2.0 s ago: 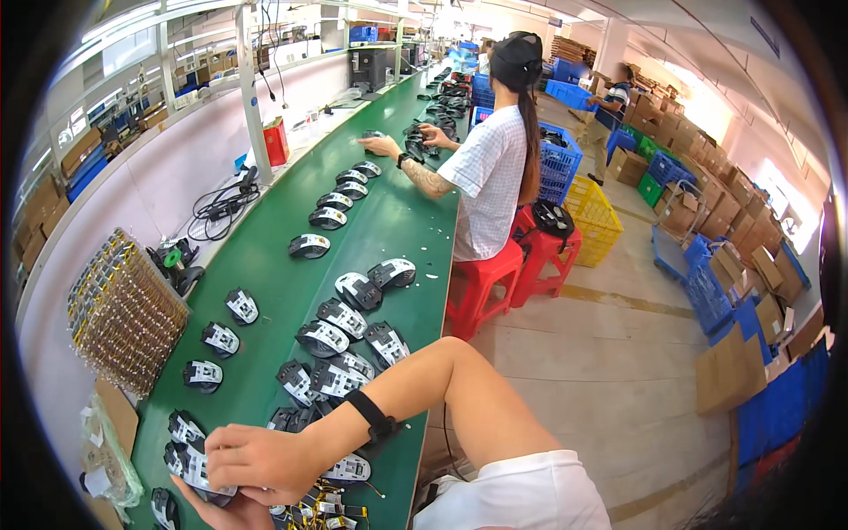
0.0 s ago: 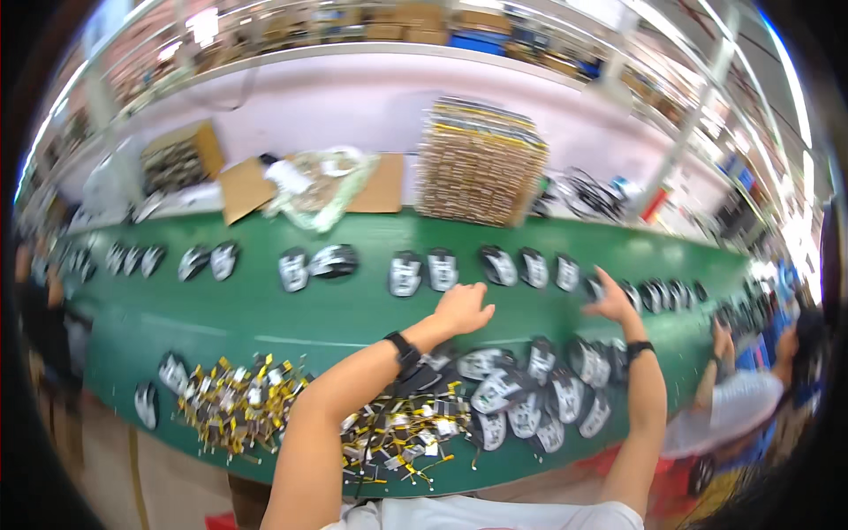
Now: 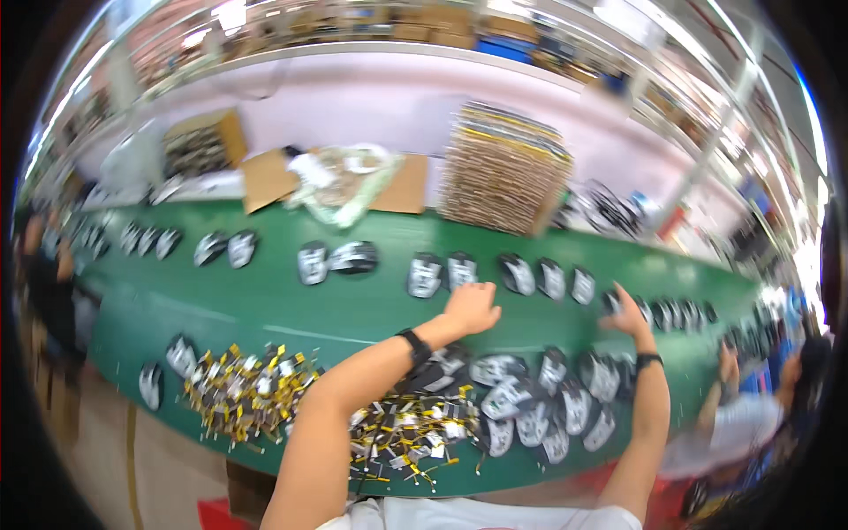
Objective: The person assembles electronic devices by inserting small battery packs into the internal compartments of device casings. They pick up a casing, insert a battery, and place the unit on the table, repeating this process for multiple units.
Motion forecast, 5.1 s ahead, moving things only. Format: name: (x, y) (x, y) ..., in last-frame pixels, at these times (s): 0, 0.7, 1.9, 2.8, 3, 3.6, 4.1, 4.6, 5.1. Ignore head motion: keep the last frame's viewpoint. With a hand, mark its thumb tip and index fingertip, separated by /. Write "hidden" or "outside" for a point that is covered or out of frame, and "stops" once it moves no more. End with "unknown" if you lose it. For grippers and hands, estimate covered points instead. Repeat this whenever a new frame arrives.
black and silver mouse casing: (582, 285) (573, 288) (414, 227) (337, 258) (329, 262) (303, 274) (304, 277) (358, 428) (357, 420)
black and silver mouse casing: (550, 278) (540, 277) (322, 270) (293, 264) stops
black and silver mouse casing: (517, 274) (517, 274) (293, 265) (257, 259) stops
black and silver mouse casing: (461, 272) (478, 272) hidden (252, 234) stops
black and silver mouse casing: (424, 276) (436, 273) (232, 292) (206, 286) stops
black and silver mouse casing: (352, 257) (352, 257) (230, 256) (210, 253) stops
small battery pack with yellow wires: hidden hidden hidden hidden hidden hidden hidden (398, 428) (401, 453)
left hand: (497, 310)/(490, 288) (485, 295)/(473, 246) (289, 289)/(292, 249) (298, 266)/(296, 238) (340, 304)/(328, 258) (327, 286)/(302, 260) (319, 266)/(295, 255) (331, 400)/(357, 390) (327, 408)/(375, 375)
right hand: (603, 325)/(615, 282) (545, 276)/(553, 254) (320, 278)/(343, 245) (362, 283)/(365, 251) (379, 279)/(381, 252) (411, 359)/(419, 354) (376, 358)/(382, 349) (397, 431)/(395, 428) (407, 448)/(408, 440)

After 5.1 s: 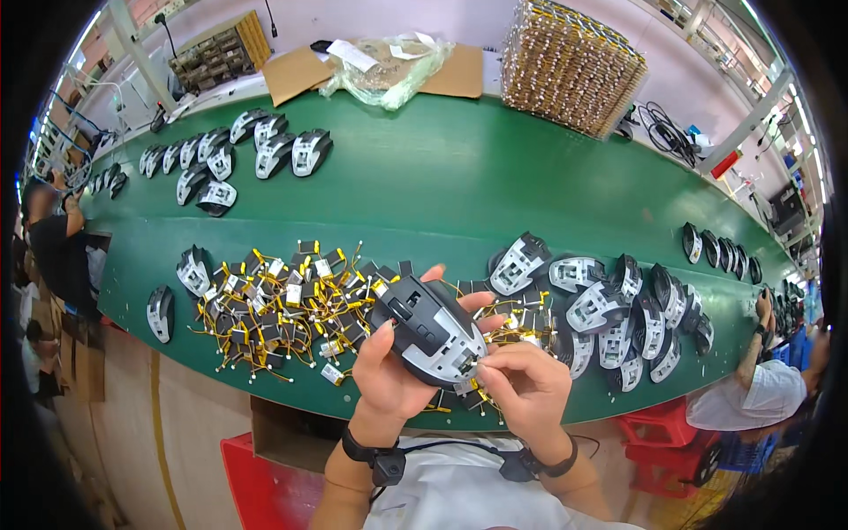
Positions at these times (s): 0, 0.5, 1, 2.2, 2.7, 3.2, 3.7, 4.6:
black and silver mouse casing: (428, 333) (422, 337) (430, 337) (426, 330) (424, 332) (431, 337) (412, 340) (438, 325)
small battery pack with yellow wires: (474, 378) hidden hidden hidden hidden hidden (485, 403) (457, 393)
left hand: (381, 316)/(445, 268) (370, 308)/(432, 281) (383, 308)/(444, 290) (380, 291)/(441, 277) (382, 293)/(443, 290) (383, 299)/(450, 286) (337, 324)/(432, 276) (446, 337)/(429, 270)
right hand: (482, 370)/(485, 358) (481, 394)/(467, 371) (485, 394)/(475, 372) (476, 387)/(462, 363) (474, 387)/(463, 366) (471, 402)/(465, 383) (459, 403)/(452, 380) (454, 379)/(454, 373)

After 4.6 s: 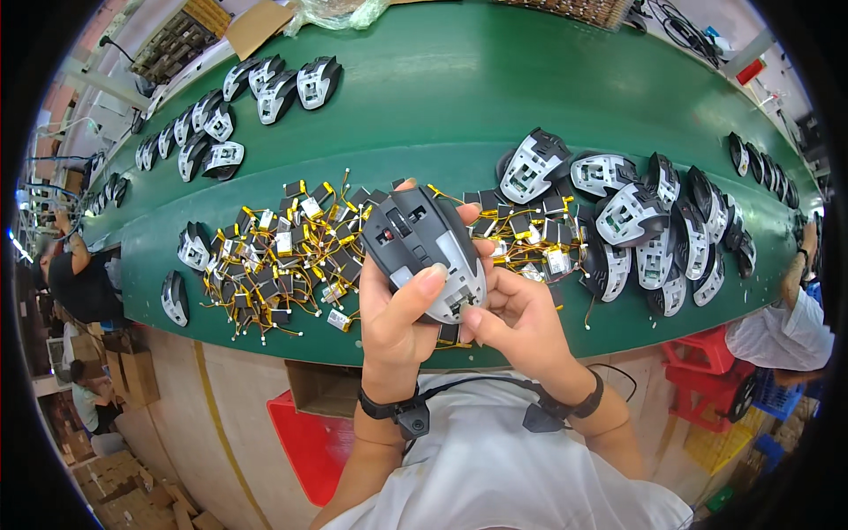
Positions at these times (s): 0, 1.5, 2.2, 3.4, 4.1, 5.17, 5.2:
black and silver mouse casing: (424, 254) (423, 250) (407, 251) (433, 245) (456, 267) (429, 255) (423, 254)
small battery pack with yellow wires: (469, 331) (530, 251) (471, 318) (483, 285) (485, 311) (464, 290) (457, 289)
left hand: (437, 270)/(414, 186) (443, 252)/(415, 193) (429, 254)/(402, 195) (441, 257)/(421, 196) (458, 263)/(469, 216) (421, 243)/(436, 204) (411, 241)/(435, 205)
right hand: (462, 316)/(464, 307) (528, 285)/(545, 239) (485, 307)/(478, 295) (482, 290)/(504, 279) (494, 320)/(510, 308) (499, 322)/(480, 300) (498, 328)/(480, 305)

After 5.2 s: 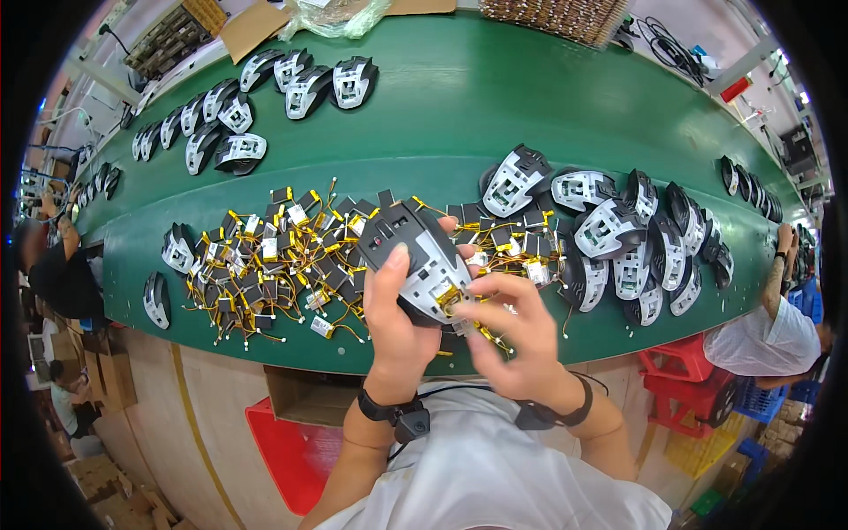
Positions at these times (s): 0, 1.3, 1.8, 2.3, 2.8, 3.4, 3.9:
black and silver mouse casing: (415, 262) (495, 110) (504, 112) stops
black and silver mouse casing: (354, 82) (367, 76) (415, 95) (391, 71) (330, 268) (407, 292) (418, 313)
small battery pack with yellow wires: (448, 295) (497, 119) (514, 129) stops
small battery pack with yellow wires: hidden hidden hidden (459, 202) (464, 236) (470, 318) hidden
left hand: (399, 251)/(421, 216) (402, 75)/(366, 51) (424, 122)/(407, 69) (416, 100)/(368, 60) (293, 276)/(360, 223) (377, 293)/(429, 265) (405, 330)/(440, 266)
right hand: (479, 337)/(463, 313) (495, 119)/(494, 75) (451, 220)/(456, 201) (460, 210)/(448, 190) (464, 226)/(453, 226) (486, 331)/(467, 300) (473, 304)/(465, 299)

